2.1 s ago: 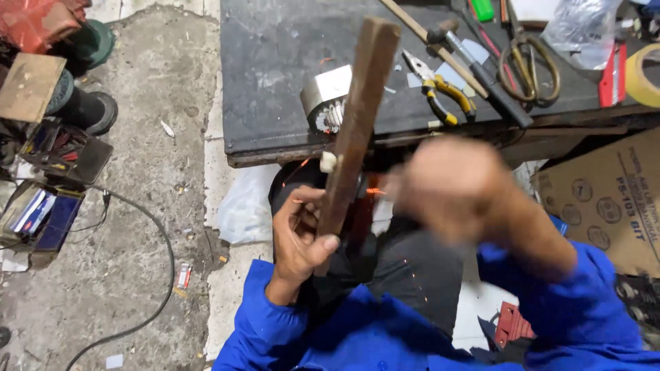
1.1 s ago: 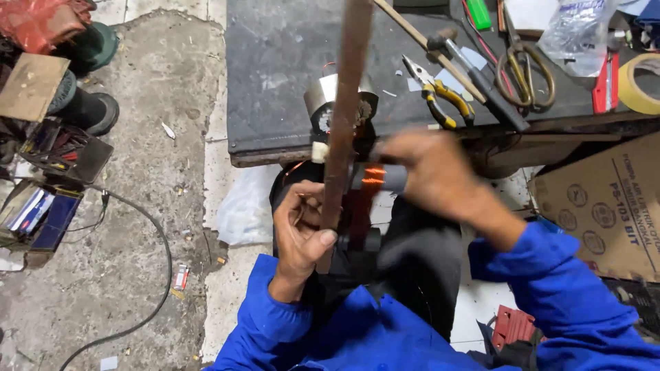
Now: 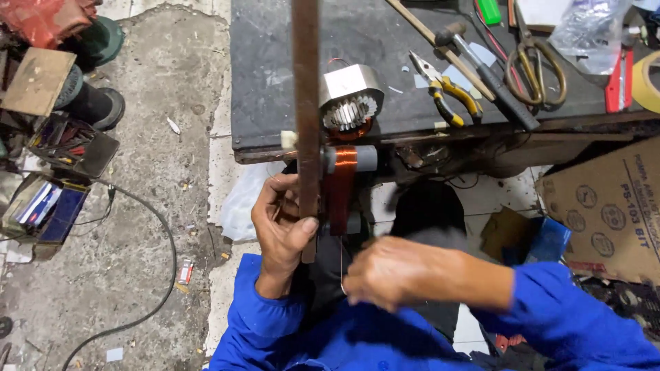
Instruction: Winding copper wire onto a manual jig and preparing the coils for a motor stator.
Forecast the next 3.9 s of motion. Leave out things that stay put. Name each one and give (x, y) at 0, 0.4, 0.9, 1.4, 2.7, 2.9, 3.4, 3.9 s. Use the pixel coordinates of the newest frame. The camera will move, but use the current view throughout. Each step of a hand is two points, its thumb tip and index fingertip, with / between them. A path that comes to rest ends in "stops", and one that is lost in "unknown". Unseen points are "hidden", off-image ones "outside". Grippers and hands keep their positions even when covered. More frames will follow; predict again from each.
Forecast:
wooden winding jig with grey pegs: (308, 134) (321, 135) (338, 139) (344, 142) (325, 133) (339, 143) stops
copper wire coil: (341, 183) (352, 187) (361, 192) (366, 195) (357, 185) (360, 190) stops
small white wire sleeve: (343, 288) (346, 290) (350, 294) (354, 303) (366, 247) (368, 236) hidden hidden
left hand: (315, 220)/(300, 181) (323, 225)/(311, 184) (333, 225)/(321, 187) (336, 229)/(320, 189) (328, 229)/(312, 187) (330, 231)/(313, 192) stops
right hand: (367, 289)/(359, 287) (367, 255)/(350, 238) (365, 297)/(367, 299) (357, 298)/(369, 292) (357, 258)/(359, 248) (398, 250)/(388, 250) (412, 218)/(384, 205) (401, 182)/(396, 190)

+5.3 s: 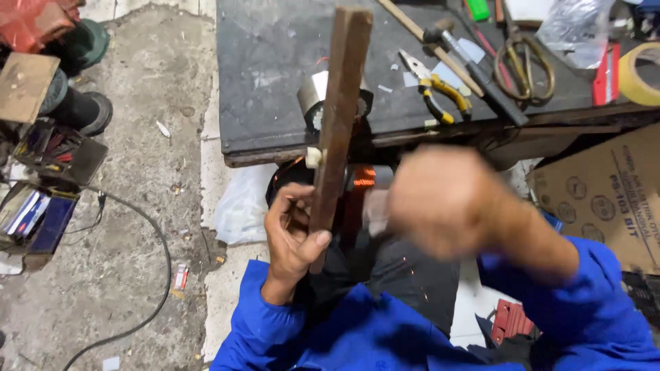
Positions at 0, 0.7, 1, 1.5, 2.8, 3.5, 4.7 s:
wooden winding jig with grey pegs: (335, 142) (311, 132) (338, 137) (338, 141) (331, 142) (305, 135) (331, 142)
copper wire coil: (358, 194) (348, 184) (363, 193) (365, 197) (356, 194) (343, 187) (359, 196)
small white wire sleeve: hidden hidden (395, 140) (386, 123) hidden hidden (391, 123)
left hand: (327, 230)/(314, 190) (320, 231)/(305, 187) (329, 231)/(315, 190) (328, 235)/(318, 192) (325, 232)/(312, 192) (315, 232)/(299, 188) (325, 235)/(311, 193)
right hand: (406, 222)/(379, 212) (369, 246)/(357, 241) (392, 166)/(393, 168) (385, 152)/(381, 161) (406, 223)/(371, 204) (336, 245)/(345, 246) (394, 156)/(381, 163)

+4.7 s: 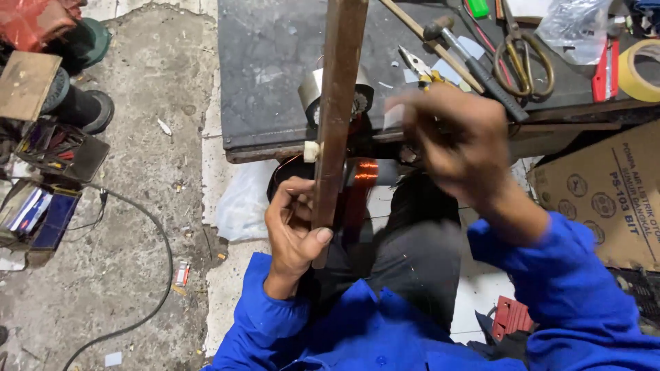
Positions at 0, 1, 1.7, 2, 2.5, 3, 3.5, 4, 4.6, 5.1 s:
wooden winding jig with grey pegs: (333, 136) (316, 133) (298, 133) (344, 140) (267, 135) (305, 134) (338, 137) (309, 124) (325, 116) (311, 109)
copper wire coil: (360, 190) (348, 182) (333, 167) (359, 188) (315, 170) (341, 173) (360, 181) (340, 157) (360, 146) (345, 137)
small white wire sleeve: (392, 116) (340, 251) (341, 274) (339, 262) (336, 246) (346, 263) (393, 236) hidden hidden (376, 171)
left hand: (327, 228)/(313, 187) (321, 222)/(306, 186) (321, 207)/(292, 181) (333, 225)/(310, 189) (295, 210)/(285, 181) (325, 207)/(302, 179) (335, 217)/(312, 182) (303, 177)/(327, 143) (321, 160)/(346, 123) (310, 154)/(346, 131)
right hand: (395, 150)/(382, 157) (342, 267)/(361, 268) (346, 287)/(360, 284) (406, 214)/(414, 213) (340, 251)/(347, 257) (344, 280)/(366, 295) (420, 261)/(400, 231) (364, 154)/(365, 172) (369, 157)/(366, 179) (385, 171)/(371, 182)

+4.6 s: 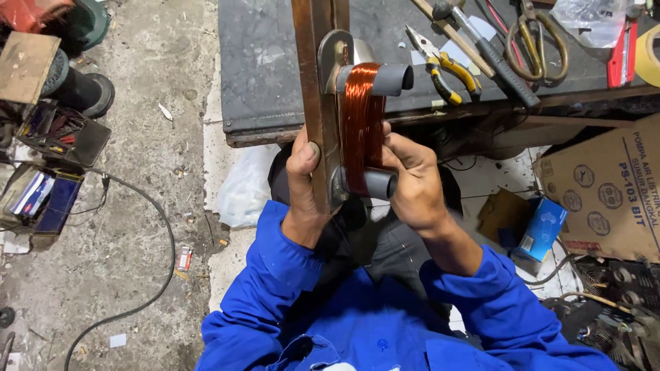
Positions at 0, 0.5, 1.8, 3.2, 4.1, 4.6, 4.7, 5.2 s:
wooden winding jig with grey pegs: (325, 93) (310, 86) (300, 97) (284, 101) (282, 103) (293, 108) (282, 107) (288, 106)
copper wire coil: (362, 126) (346, 116) (338, 139) (324, 140) (316, 138) (334, 152) (325, 149) (318, 139)
small white wire sleeve: hidden (377, 154) (375, 178) hidden hidden (376, 169) (375, 170) hidden
left hand: (321, 139)/(347, 101) (309, 134)/(347, 110) (301, 158)/(335, 126) (296, 164)/(332, 132) (290, 160)/(314, 137) (305, 170)/(334, 145) (291, 167)/(324, 139) (287, 159)/(316, 135)
right hand: (370, 138)/(367, 161) (387, 153)/(372, 165) (389, 188)/(372, 181) (370, 184)/(373, 178) (375, 183)/(374, 176) (381, 174)/(381, 180) (380, 178)/(379, 183) (388, 194)/(388, 198)

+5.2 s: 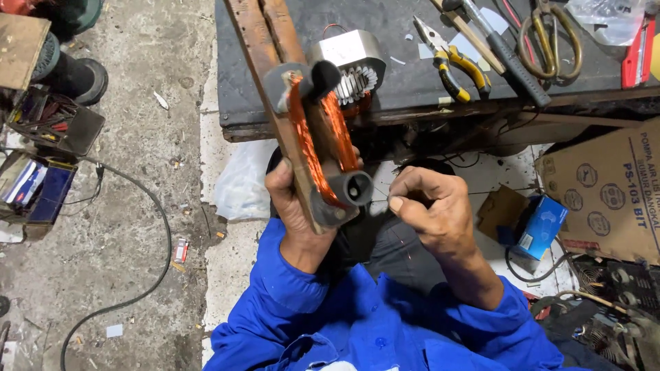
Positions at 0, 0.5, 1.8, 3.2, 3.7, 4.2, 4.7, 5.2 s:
wooden winding jig with grey pegs: (289, 103) (279, 94) (297, 101) (319, 109) (300, 108) (311, 112) (355, 122) (397, 114)
copper wire coil: (320, 139) (313, 127) (340, 124) (370, 153) (348, 154) (357, 152) (392, 157) (416, 168)
left hand: (287, 160)/(318, 135) (279, 148)/(307, 118) (313, 153)/(325, 131) (341, 185)/(346, 165) (320, 180)/(341, 145) (330, 182)/(336, 143) (370, 197)/(352, 142) (383, 214)/(366, 151)
right hand: (392, 197)/(391, 202) (402, 206)/(403, 208) (381, 188)/(380, 181) (389, 185)/(375, 189) (392, 186)/(383, 190) (379, 214)/(369, 193) (378, 212)/(380, 181) (383, 217)/(391, 198)

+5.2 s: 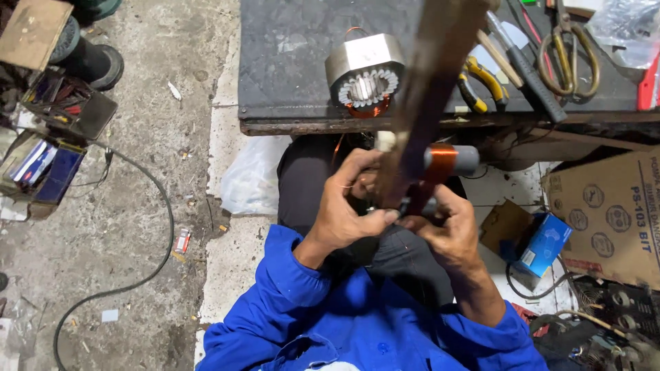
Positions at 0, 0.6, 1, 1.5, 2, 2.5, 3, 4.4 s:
wooden winding jig with grey pegs: (418, 118) (326, 189) (318, 180) (319, 186) (355, 191) (361, 185) (357, 177) (350, 141)
copper wire coil: (433, 173) (378, 199) (356, 186) (350, 191) (361, 198) (360, 194) (374, 186) (385, 165)
left hand: (397, 216)/(385, 153) (328, 152)/(344, 155) (256, 171)/(263, 169) (267, 196)/(270, 185) (368, 172)/(365, 178) (363, 169)/(362, 166) (349, 156)/(349, 155) (349, 158)/(351, 150)
right hand: (396, 220)/(404, 202) (394, 215)/(408, 193) (378, 196)/(384, 173) (372, 195)/(378, 178) (379, 194)/(379, 178) (377, 192)/(377, 176) (395, 193)/(399, 173) (405, 186)/(423, 162)

